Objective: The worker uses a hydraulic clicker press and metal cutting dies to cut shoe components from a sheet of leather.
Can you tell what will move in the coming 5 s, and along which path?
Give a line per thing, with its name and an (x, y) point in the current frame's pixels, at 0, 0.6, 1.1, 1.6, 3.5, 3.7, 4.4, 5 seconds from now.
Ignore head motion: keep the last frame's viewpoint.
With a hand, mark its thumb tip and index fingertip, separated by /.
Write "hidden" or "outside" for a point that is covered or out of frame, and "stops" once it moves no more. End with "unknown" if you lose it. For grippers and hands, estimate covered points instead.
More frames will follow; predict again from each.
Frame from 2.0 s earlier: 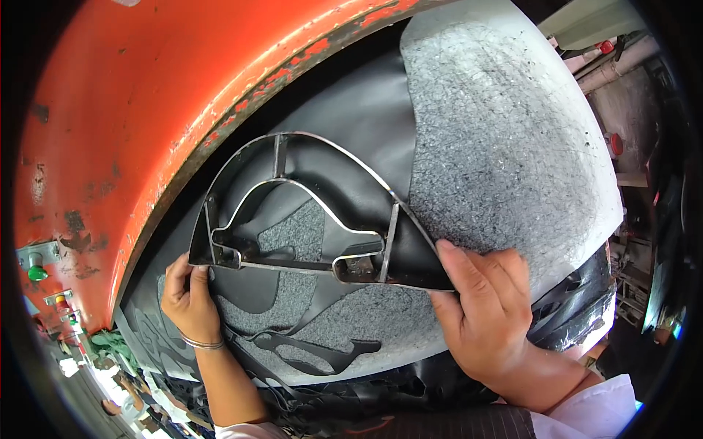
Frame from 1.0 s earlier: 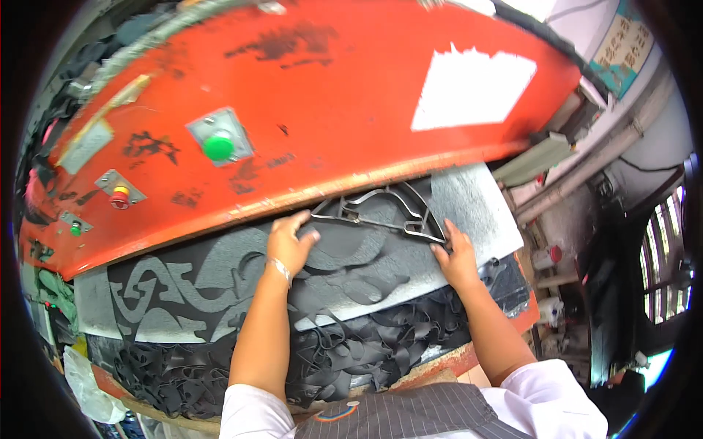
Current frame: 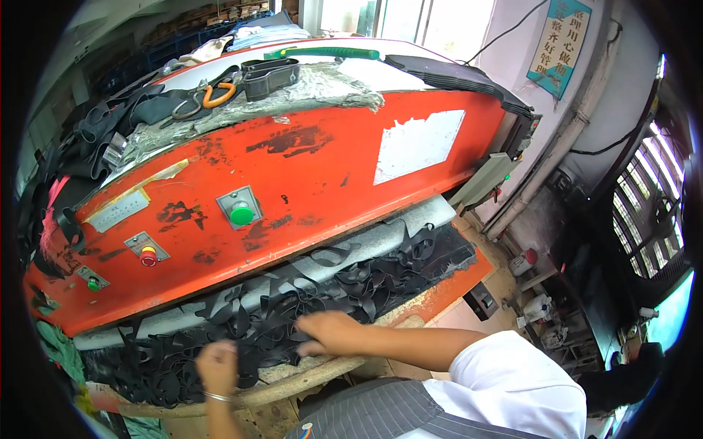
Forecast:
large arched metal cutting die: hidden (365, 212) (323, 200) (386, 245) hidden hidden hidden hidden
left hand: (227, 345)/(227, 343) (314, 369)/(311, 370) (343, 340)/(338, 344) (363, 300)/(351, 282) unknown
right hand: (305, 350)/(304, 325) (347, 357)/(340, 338) (342, 221)/(354, 195) (403, 272)/(395, 258) (305, 387)/(286, 371) (305, 373)/(289, 356) (296, 352)/(279, 337) (313, 419)/(294, 405)

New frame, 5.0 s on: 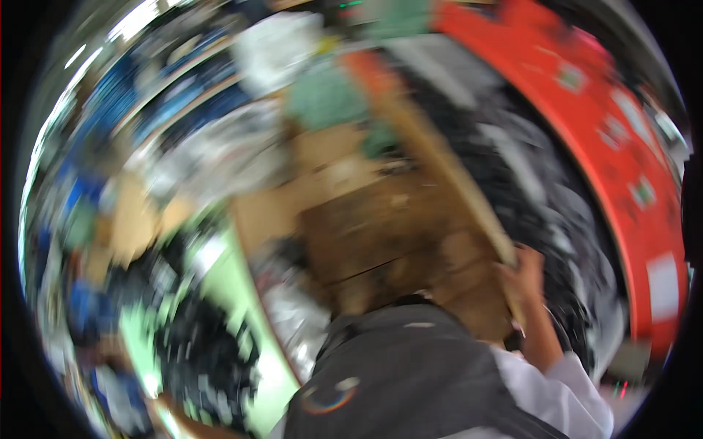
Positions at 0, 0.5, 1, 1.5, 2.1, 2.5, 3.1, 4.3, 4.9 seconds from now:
small oval metal cutting die: hidden hidden hidden hidden (679, 155) (619, 252) (629, 248) (614, 258) (614, 273)
left hand: (182, 312)/(175, 303) (454, 125)/(457, 116) (535, 173)/(541, 155) (533, 183)/(538, 164) (536, 182)/(543, 167) (534, 175)/(542, 164) (551, 106)/(547, 91) (534, 222)/(530, 218) (539, 227)/(533, 220)
right hand: (500, 270)/(513, 250) (520, 236)/(531, 222) (572, 243)/(575, 232) (664, 136)/(666, 137) (678, 168)/(680, 173) (616, 260)/(618, 261) (628, 248)/(639, 249) (610, 262)/(619, 268) (616, 279)/(619, 266)

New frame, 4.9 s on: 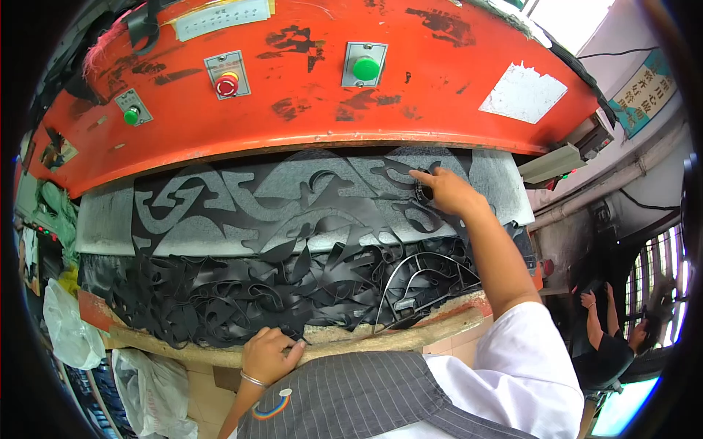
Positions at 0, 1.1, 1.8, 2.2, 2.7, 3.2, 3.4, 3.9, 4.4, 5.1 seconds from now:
small oval metal cutting die: (424, 191) (354, 213) (376, 207) (387, 204) (394, 195) (352, 197) (334, 221) (342, 282) (340, 291) (340, 291)
black leather sheet: (302, 200) (302, 200) (302, 200) (302, 200) (302, 200) (276, 195) (267, 196) (285, 177) (292, 174) (266, 175)
left hand: (302, 347)/(293, 349) (158, 229)/(165, 240) (295, 357)/(291, 348) (304, 360)/(298, 358) (275, 367)/(281, 360) (166, 251)/(156, 237) (155, 259)/(153, 252) (138, 311)/(139, 309) (177, 209)/(169, 197) (97, 208)/(95, 215)
right hand: (433, 192)/(420, 174) (362, 191)/(389, 161) (357, 254)/(366, 249) (379, 208)/(405, 185) (386, 192)/(395, 197) (344, 207)/(370, 195) (327, 233)/(352, 222) (337, 297)/(357, 281) (425, 178)/(444, 174) (435, 162)/(449, 167)

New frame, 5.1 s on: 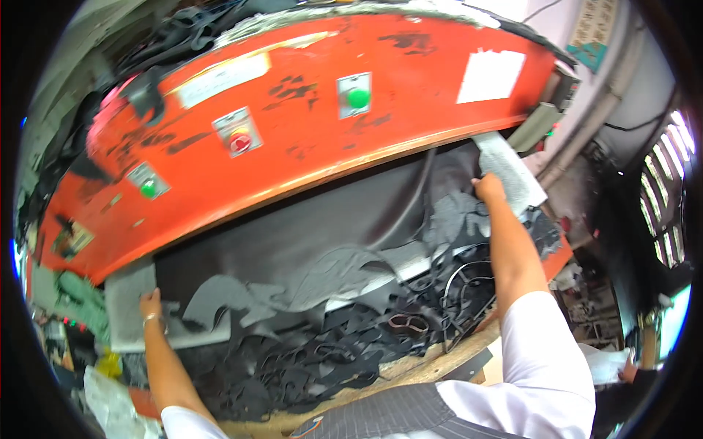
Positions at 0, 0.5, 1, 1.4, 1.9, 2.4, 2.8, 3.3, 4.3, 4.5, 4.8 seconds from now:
large arched metal cutting die: (470, 296) (470, 296) (470, 296) (470, 296) (499, 306) (487, 317) (487, 317) (478, 348) (222, 280) (226, 275) (230, 273)
black leather sheet: (319, 230) (369, 223) (363, 228) (354, 229) (354, 229) (351, 238) (339, 247) (320, 250) (293, 266) stops
left hand: (153, 287)/(152, 293) (183, 262)/(177, 272) (195, 263)/(177, 258) (348, 269)/(332, 240) (371, 397)/(386, 375) (208, 286)/(204, 293) (207, 290)/(204, 295) (201, 288)/(196, 290) (210, 292)/(188, 275) (202, 282)/(184, 265) (201, 280)/(186, 261)
right hand: (472, 180)/(486, 181) (512, 200)/(523, 204) (453, 217)/(462, 196) (502, 290)/(514, 266) (518, 307)/(526, 282) (484, 303)/(503, 299) (509, 304)/(504, 305) (505, 349)/(512, 333) (259, 297)/(241, 281) (252, 287)/(243, 257) (253, 291)/(251, 270)

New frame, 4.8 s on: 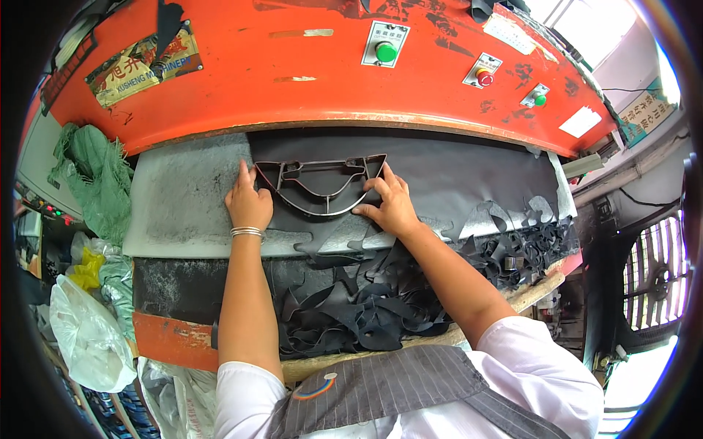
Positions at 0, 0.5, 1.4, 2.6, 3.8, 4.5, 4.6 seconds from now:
large arched metal cutting die: (321, 185) (321, 185) hidden (335, 180) (363, 160) (362, 170) (361, 170)
left hand: (258, 191)/(239, 160) (258, 189)/(238, 159) (405, 315)/(385, 321) (316, 251)/(305, 228) (296, 182)/(291, 179) stops
right hand: (357, 211)/(367, 184) (361, 217)/(369, 174) (483, 288)/(491, 256) (301, 180)/(299, 176) (411, 191)/(417, 160) stops

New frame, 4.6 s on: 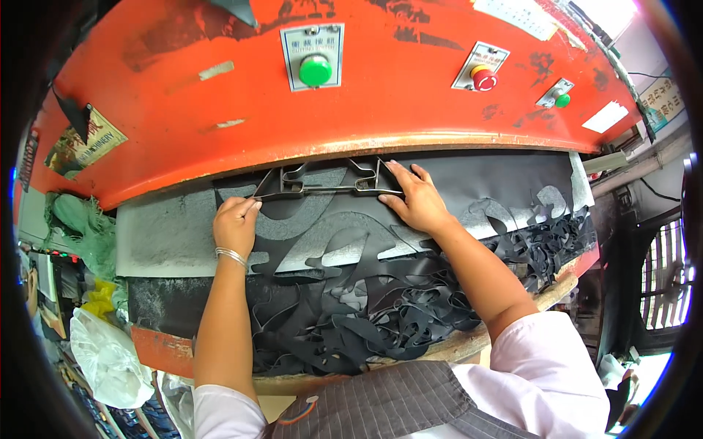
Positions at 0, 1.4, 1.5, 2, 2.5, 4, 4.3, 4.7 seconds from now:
large arched metal cutting die: (327, 178) (378, 195) (384, 197) (327, 169) (343, 199) (438, 178) stops
left hand: (256, 205)/(252, 201) (363, 386)/(353, 379) (362, 390)/(352, 381) (299, 157)/(288, 144) (265, 223)/(269, 186) (404, 213)/(399, 199) (409, 218)/(403, 205) (413, 218)/(406, 204)
right hand: (382, 198)/(390, 164) (385, 381)/(384, 374) (384, 384)/(379, 373) (360, 367)/(345, 343) (333, 300)/(338, 260) (465, 209)/(467, 170) (469, 210)/(474, 175) (468, 208)/(477, 189)

